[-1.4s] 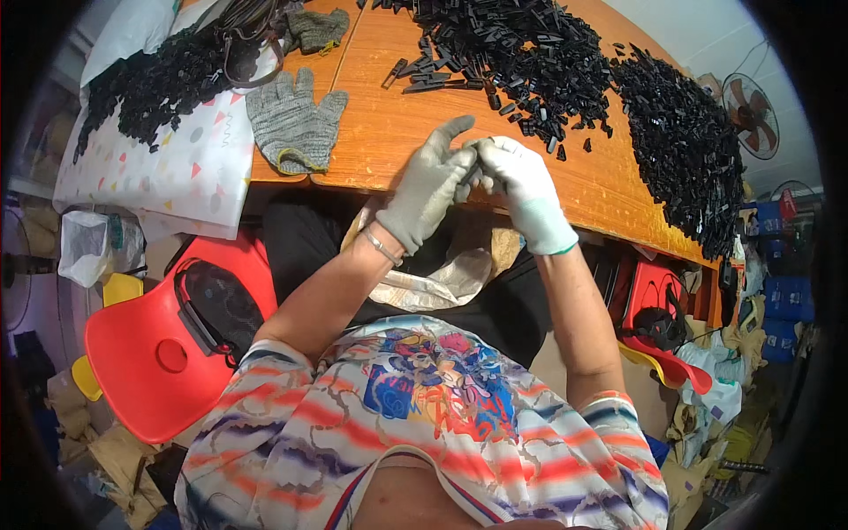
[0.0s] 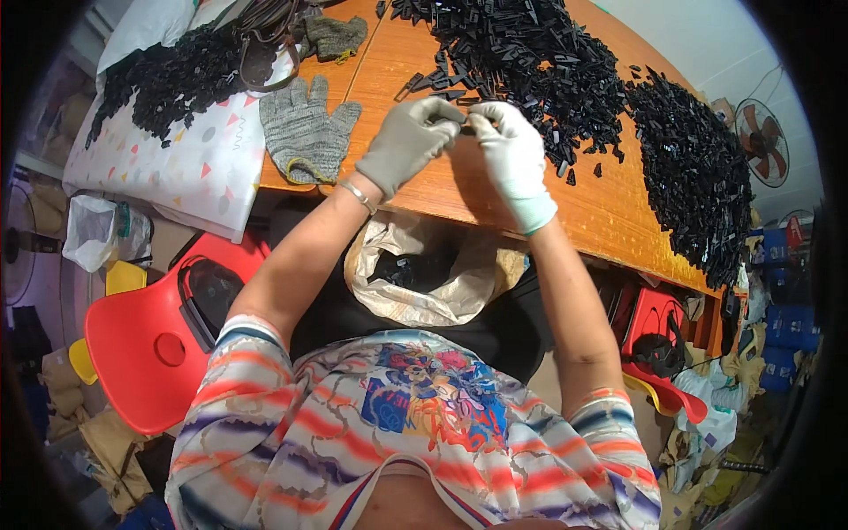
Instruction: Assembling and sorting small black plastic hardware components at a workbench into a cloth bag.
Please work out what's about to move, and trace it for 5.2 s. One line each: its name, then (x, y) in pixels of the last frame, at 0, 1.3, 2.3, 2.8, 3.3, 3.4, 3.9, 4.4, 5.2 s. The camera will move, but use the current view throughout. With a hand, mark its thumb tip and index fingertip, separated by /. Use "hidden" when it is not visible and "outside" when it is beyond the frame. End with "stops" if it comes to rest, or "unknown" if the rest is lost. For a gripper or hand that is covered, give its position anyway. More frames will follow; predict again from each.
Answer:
long black plastic clip: (465, 130) (462, 123) (472, 135) (477, 141) (473, 155) hidden hidden hidden hidden
left hand: (458, 125)/(457, 123) (456, 126)/(463, 125) (453, 135)/(459, 147) (468, 150)/(475, 151) (462, 154)/(472, 151) (461, 166)/(475, 163) (415, 234)/(423, 209) (445, 99)/(440, 90) (444, 112)/(434, 104)
right hand: (475, 115)/(475, 112) (476, 119)/(475, 109) (463, 141)/(467, 140) (493, 128)/(490, 138) (490, 148)/(477, 148) (475, 152)/(470, 158) (530, 127)/(534, 133) (520, 139)/(528, 136) (476, 148)/(477, 154)

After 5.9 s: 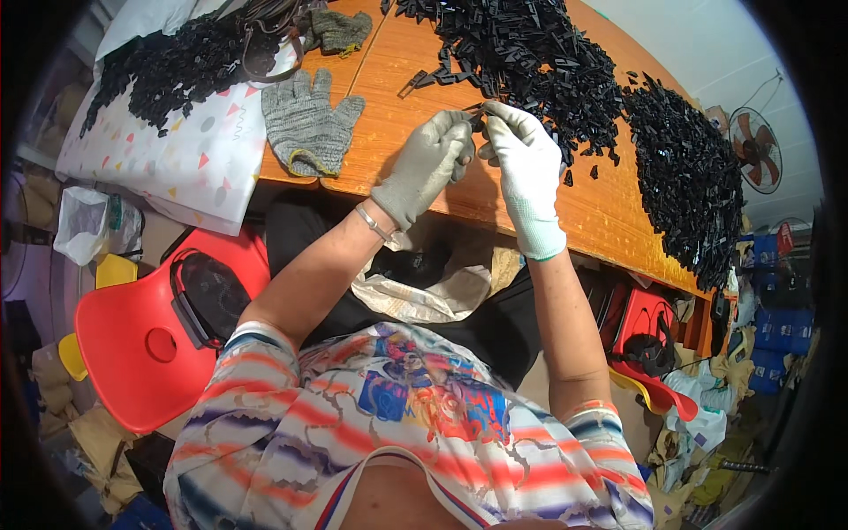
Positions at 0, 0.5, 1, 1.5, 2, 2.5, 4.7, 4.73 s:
long black plastic clip with slotted end: (481, 104) (481, 104) (481, 104) (481, 104) (481, 104) (481, 104) (486, 134) (485, 134)
long black plastic clip: (474, 118) (475, 130) (481, 140) (487, 151) hidden hidden hidden hidden
left hand: (466, 123)/(474, 130) (466, 134)/(473, 139) (467, 132)/(473, 145) (474, 145)/(479, 143) (427, 234)/(435, 213) (473, 112)/(467, 98) (480, 140)/(484, 142) (479, 139)/(483, 142)
right hand: (491, 121)/(491, 108) (478, 136)/(485, 124) (473, 141)/(480, 139) (509, 140)/(491, 134) (495, 172)/(493, 175) (538, 134)/(533, 122) (487, 140)/(495, 131) (486, 140)/(494, 131)

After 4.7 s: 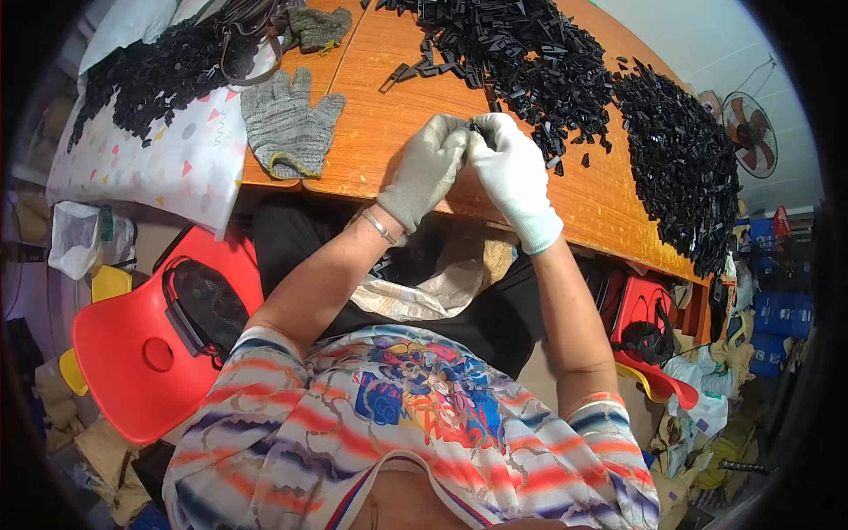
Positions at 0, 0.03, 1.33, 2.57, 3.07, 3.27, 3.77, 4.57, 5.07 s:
long black plastic clip with slotted end: (394, 77) (394, 77) (394, 77) (413, 116) (435, 103) (449, 121) (452, 126) (454, 134) (455, 138)
small black plastic insert: hidden hidden hidden (484, 137) (485, 128) (470, 110) (462, 118) (465, 123) (466, 126)
left hand: (465, 133)/(471, 135) (465, 132)/(469, 135) (431, 214)/(443, 199) (399, 102)/(414, 95) (428, 111)/(440, 111) (439, 125)/(453, 131) (447, 128)/(457, 138) (449, 124)/(457, 151) (448, 143)/(457, 140)
right hand: (473, 132)/(482, 123) (472, 133)/(481, 123) (458, 196)/(454, 202) (494, 154)/(485, 148) (485, 138)/(486, 133) (475, 117)/(473, 119) (471, 122)/(467, 112) (456, 140)/(465, 137) (498, 124)/(476, 127)

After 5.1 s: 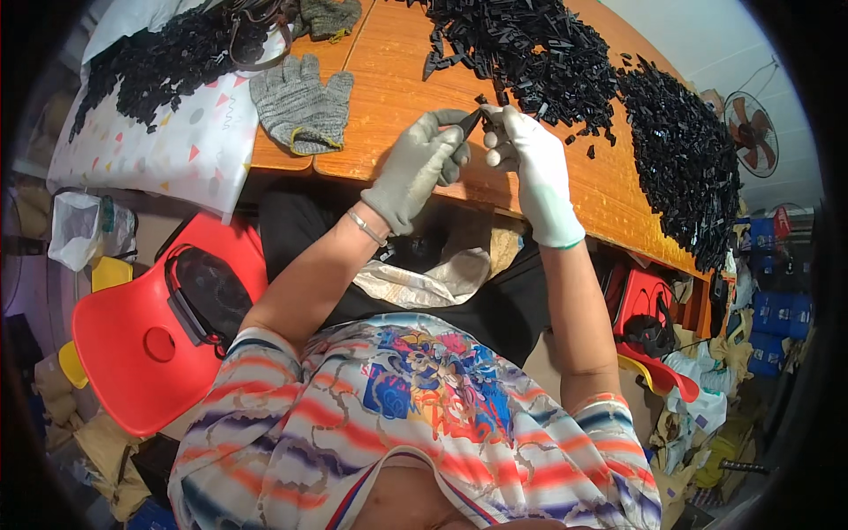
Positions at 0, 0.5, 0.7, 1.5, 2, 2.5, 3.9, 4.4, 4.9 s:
tapered black plastic clip: (428, 66) (428, 66) (428, 66) (429, 70) (444, 82) (454, 89) (465, 105) hidden hidden
small black plastic insert: hidden hidden hidden (492, 123) (473, 136) (475, 110) stops
left hand: (460, 128)/(468, 127) (436, 196)/(452, 189) (411, 234)/(418, 209) (419, 58)/(432, 53) (430, 82)/(428, 68) (454, 99)/(456, 91) (464, 109)/(468, 109) (456, 108)/(460, 113) (450, 106)/(455, 113)
right hand: (510, 111)/(488, 114) (444, 180)/(444, 192) (482, 153)/(480, 148) (489, 125)/(489, 120) (472, 141)/(469, 136) (485, 115)/(482, 104) (476, 107)/(484, 98) (467, 115)/(474, 102) (466, 118)/(467, 111)

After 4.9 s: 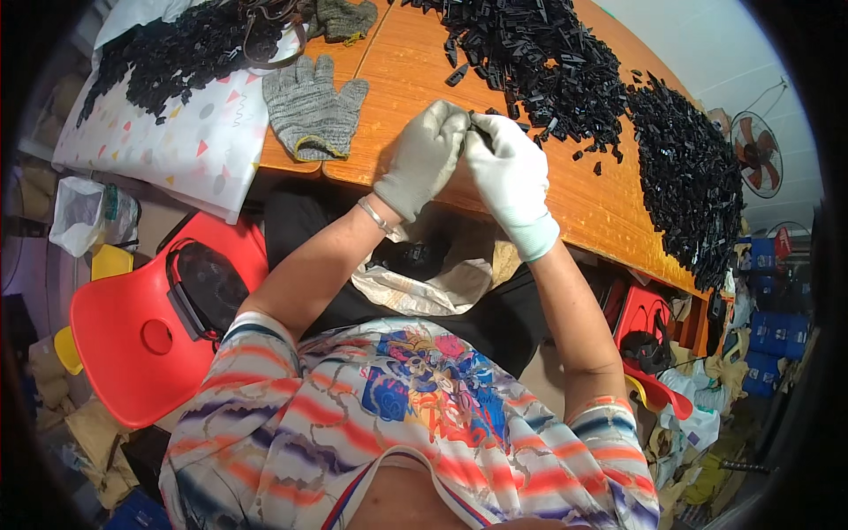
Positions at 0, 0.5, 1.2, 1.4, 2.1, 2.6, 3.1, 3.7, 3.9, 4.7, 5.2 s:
tapered black plastic clip: (457, 76) (457, 76) (457, 76) (457, 76) (457, 76) (457, 76) (457, 76) (470, 81) (464, 88) (474, 98) (494, 108)
small black plastic insert: hidden hidden hidden hidden hidden hidden hidden hidden (509, 148) (496, 115) (500, 106)
left hand: (460, 117)/(464, 124) (473, 118)/(474, 126) (465, 126)/(470, 138) (468, 121)/(471, 140) (464, 130)/(471, 130) (445, 230)/(450, 210) (450, 88)/(451, 78) (458, 78)/(453, 71) (450, 82)/(449, 78) (467, 99)/(481, 104) (488, 110)/(495, 115)
right hand: (475, 130)/(477, 123) (485, 122)/(488, 109) (479, 136)/(486, 134) (471, 136)/(484, 139) (508, 127)/(490, 134) (466, 205)/(466, 217) (526, 152)/(519, 144) (511, 159)/(509, 151) (512, 156)/(506, 144) (508, 123)/(505, 120) (505, 108)/(502, 100)

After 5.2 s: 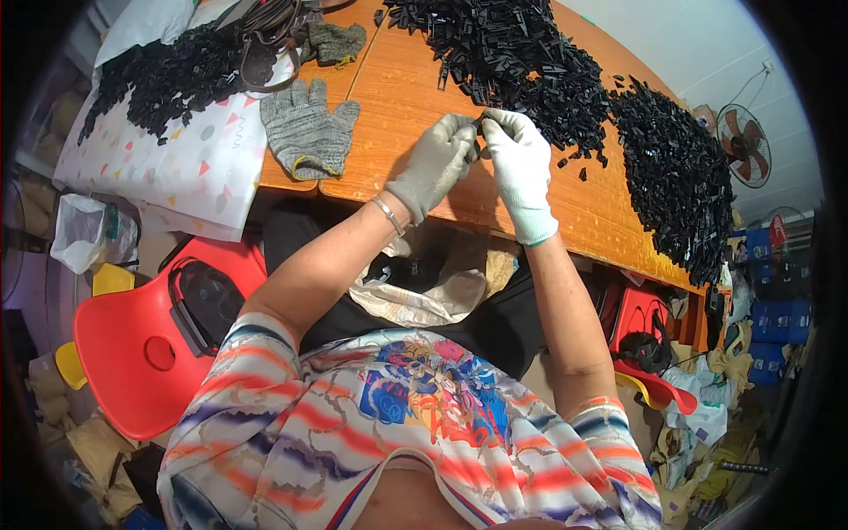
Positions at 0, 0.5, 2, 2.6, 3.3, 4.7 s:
long black plastic clip: (444, 77) (444, 77) (444, 77) (444, 77) (452, 106) (471, 135)
left hand: (473, 125)/(480, 130) (466, 136)/(470, 148) (463, 176)/(473, 175) (436, 112)/(440, 99) (447, 98)/(450, 100) (463, 138)/(468, 142)
right hand: (489, 122)/(486, 115) (476, 138)/(479, 132) (477, 169)/(469, 179) (487, 142)/(489, 135) (502, 139)/(497, 146) (473, 142)/(480, 138)

